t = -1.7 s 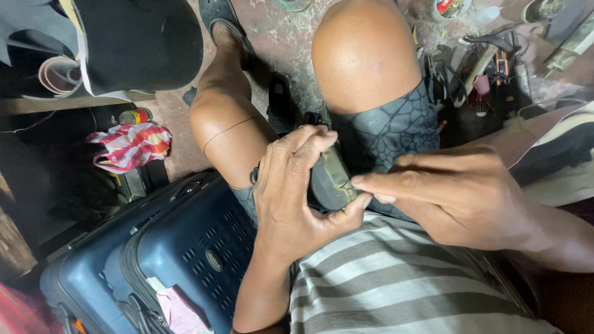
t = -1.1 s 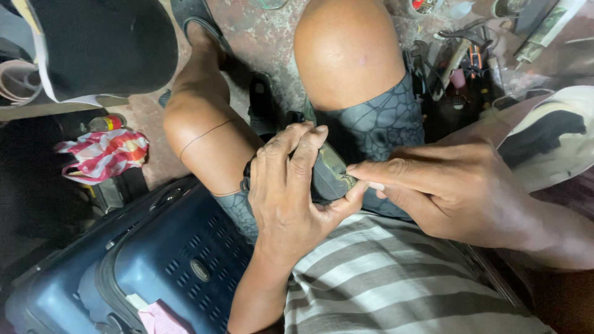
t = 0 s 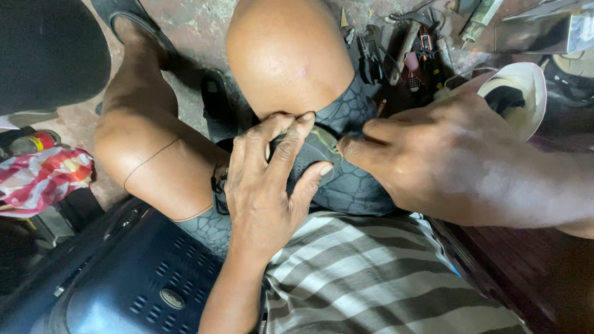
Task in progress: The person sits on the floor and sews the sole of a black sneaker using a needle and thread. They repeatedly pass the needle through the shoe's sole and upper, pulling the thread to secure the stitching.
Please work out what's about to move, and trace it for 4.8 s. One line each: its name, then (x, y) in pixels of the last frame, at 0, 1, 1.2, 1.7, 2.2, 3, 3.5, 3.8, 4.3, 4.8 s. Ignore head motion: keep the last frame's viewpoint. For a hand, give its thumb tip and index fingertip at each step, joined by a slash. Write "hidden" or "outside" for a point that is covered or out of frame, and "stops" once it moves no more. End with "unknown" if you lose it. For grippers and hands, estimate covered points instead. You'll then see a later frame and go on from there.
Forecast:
black sneaker with camouflage sole: (302, 162) (295, 171) (275, 179) (288, 167) (308, 158) (290, 164) (251, 185) (257, 176) (291, 134) (272, 161)
black sewing thread: (150, 158) (150, 158) (150, 158) (150, 158) (150, 158) (171, 172) (134, 199) (157, 175) (168, 186) (183, 180)
left hand: (331, 164)/(308, 115) (222, 210)/(205, 202) (195, 213)/(186, 207) (227, 214)/(208, 192) (208, 192)/(205, 165) (226, 229)/(202, 220) (179, 294)/(176, 294) (234, 215)/(234, 210) (258, 203)/(256, 189) (271, 154)/(276, 146)
right hand: (388, 158)/(355, 144) (276, 214)/(269, 214) (289, 206)/(280, 203) (308, 169)/(311, 169) (344, 156)/(353, 153) (312, 169)/(315, 166) (263, 208)/(261, 207) (254, 217)/(242, 218) (252, 221)/(243, 225) (272, 267)/(256, 231)

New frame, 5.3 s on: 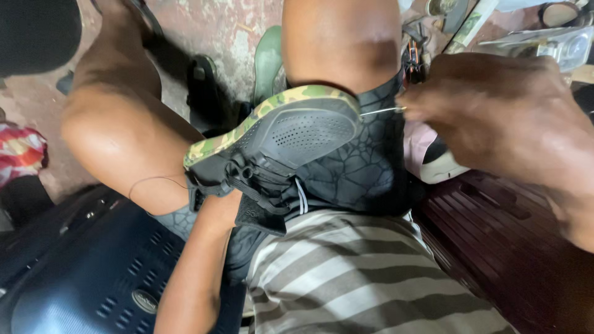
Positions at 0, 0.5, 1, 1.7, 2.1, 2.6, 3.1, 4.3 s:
black sneaker with camouflage sole: (274, 148) (277, 150) (273, 152) (269, 149) (265, 151) (267, 153) (324, 117) (324, 117)
brass-handled stitching awl: (401, 109) (371, 112) (368, 111) (370, 113) (378, 110) (386, 107) (413, 113) (445, 114)
black sewing thread: (153, 180) (156, 178) (153, 181) (153, 188) (155, 181) (166, 179) (193, 159) (228, 145)
left hand: (247, 144)/(251, 132) (247, 140)/(249, 127) (244, 139)/(243, 122) (256, 170)/(258, 143) (244, 159)/(250, 140) (240, 196)/(241, 169) (341, 171)/(320, 140) (323, 106)/(321, 67)
right hand: (432, 103)/(418, 105) (404, 117)/(383, 115) (414, 131)/(388, 123) (382, 120)/(376, 101) (392, 117)/(388, 114) (398, 107)/(413, 90) (410, 132)/(433, 107) (376, 135)/(377, 113)

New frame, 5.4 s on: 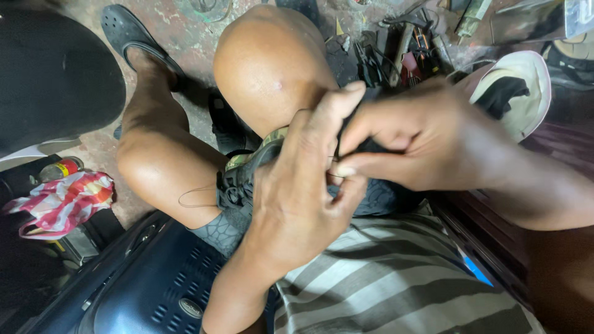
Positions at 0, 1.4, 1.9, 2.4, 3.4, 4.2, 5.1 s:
black sneaker with camouflage sole: (265, 172) (296, 183) (283, 174) (269, 170) (311, 135) (278, 184) (277, 173)
brass-handled stitching awl: hidden (397, 153) (396, 108) (366, 105) (408, 68) (348, 121) (363, 122)
black sewing thread: (193, 195) (166, 224) (201, 213) (209, 214) (224, 181) (244, 217) (248, 221)
left hand: (366, 163)/(346, 82) (265, 183)/(245, 127) (233, 224)/(220, 228) (237, 230)/(225, 223) (267, 233)/(222, 215) (228, 229)/(248, 228) (254, 221)/(256, 246)
right hand: (351, 163)/(353, 154) (387, 153)/(358, 119) (353, 140)/(342, 95) (333, 135)/(319, 91) (368, 104)/(372, 59) (314, 157)/(297, 118) (340, 173)/(320, 80)

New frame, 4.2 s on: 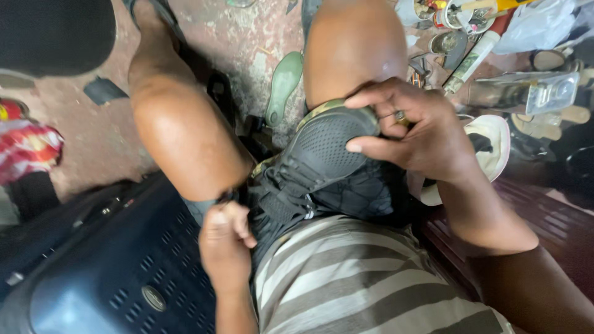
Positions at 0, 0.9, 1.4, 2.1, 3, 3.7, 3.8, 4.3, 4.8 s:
black sneaker with camouflage sole: (316, 162) (318, 150) (310, 137) (317, 150) (293, 165) (284, 170) (290, 170) (296, 169) (307, 171)
brass-handled stitching awl: (401, 117) (406, 123) (367, 112) hidden (365, 128) (385, 145) (364, 141) hidden hidden
black sewing thread: (243, 199) (253, 200) (255, 193) hidden hidden hidden (321, 117) (323, 96) (342, 115)
left hand: (223, 209)/(244, 212) (252, 206)/(246, 235) (252, 204)/(254, 231) (221, 226)/(230, 247) (251, 196)/(262, 187) (272, 194)/(272, 199) (270, 200)/(271, 198) (213, 229)/(229, 237) (273, 202)/(266, 202)
right hand: (351, 147)/(351, 102) (372, 167)/(376, 75) (348, 160)/(334, 79) (383, 155)/(356, 120) (374, 132)/(361, 130) (350, 152)/(358, 158) (321, 143)/(332, 148) (339, 126)/(342, 142) (346, 159)/(357, 154)

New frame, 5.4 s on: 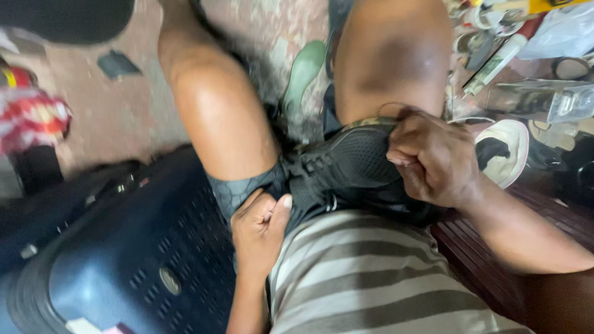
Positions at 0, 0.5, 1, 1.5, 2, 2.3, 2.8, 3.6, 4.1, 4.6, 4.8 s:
black sneaker with camouflage sole: (345, 161) (379, 150) (397, 147) (402, 152) (398, 157) (396, 157) (395, 158) (388, 147) (382, 158) (369, 164) (370, 162)
brass-handled stitching awl: hidden hidden hidden (471, 143) (448, 156) (442, 158) hidden hidden hidden (457, 156) (540, 152)
black sewing thread: (392, 106) (460, 78) (506, 95) (501, 97) stops
left hand: (286, 193)/(268, 214) (254, 156)/(232, 164) (430, 174)/(404, 102) (426, 184)/(408, 123) (423, 192)/(407, 127) (421, 191)/(409, 126) (415, 185)/(407, 129) (415, 173)/(418, 120) (412, 181)/(411, 125) (321, 196)/(305, 147) (350, 180)/(324, 156)
right hand: (398, 139)/(400, 146) (446, 104)/(435, 130) (520, 95)/(518, 75) (448, 176)/(446, 144) (445, 185)/(424, 163) (443, 189)/(420, 164) (456, 201)/(428, 161) (449, 168)/(440, 153) (449, 181)/(427, 160) (485, 167)/(459, 140) (399, 232)/(407, 175)

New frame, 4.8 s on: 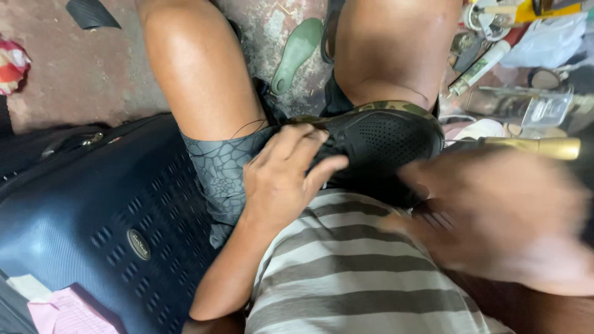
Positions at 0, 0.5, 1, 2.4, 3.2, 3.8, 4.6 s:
black sneaker with camouflage sole: (367, 144) (372, 122) (381, 129) (377, 121) (374, 128) (352, 127) (356, 126)
black sewing thread: (246, 126) (249, 127) (252, 129) (282, 140) (306, 155) (274, 152) (234, 148)
left hand: (344, 162)/(320, 135) (304, 113)/(317, 85) (244, 157)/(231, 153) (290, 156)/(285, 143) (305, 154)/(303, 150) (292, 170)/(291, 168) (316, 149)/(321, 151)
right hand: (391, 218)/(402, 161) (340, 149)/(356, 146) (401, 117)/(413, 122) (391, 121)/(405, 127) (356, 168)/(368, 168) (333, 180)/(347, 174) (342, 170)/(352, 162)

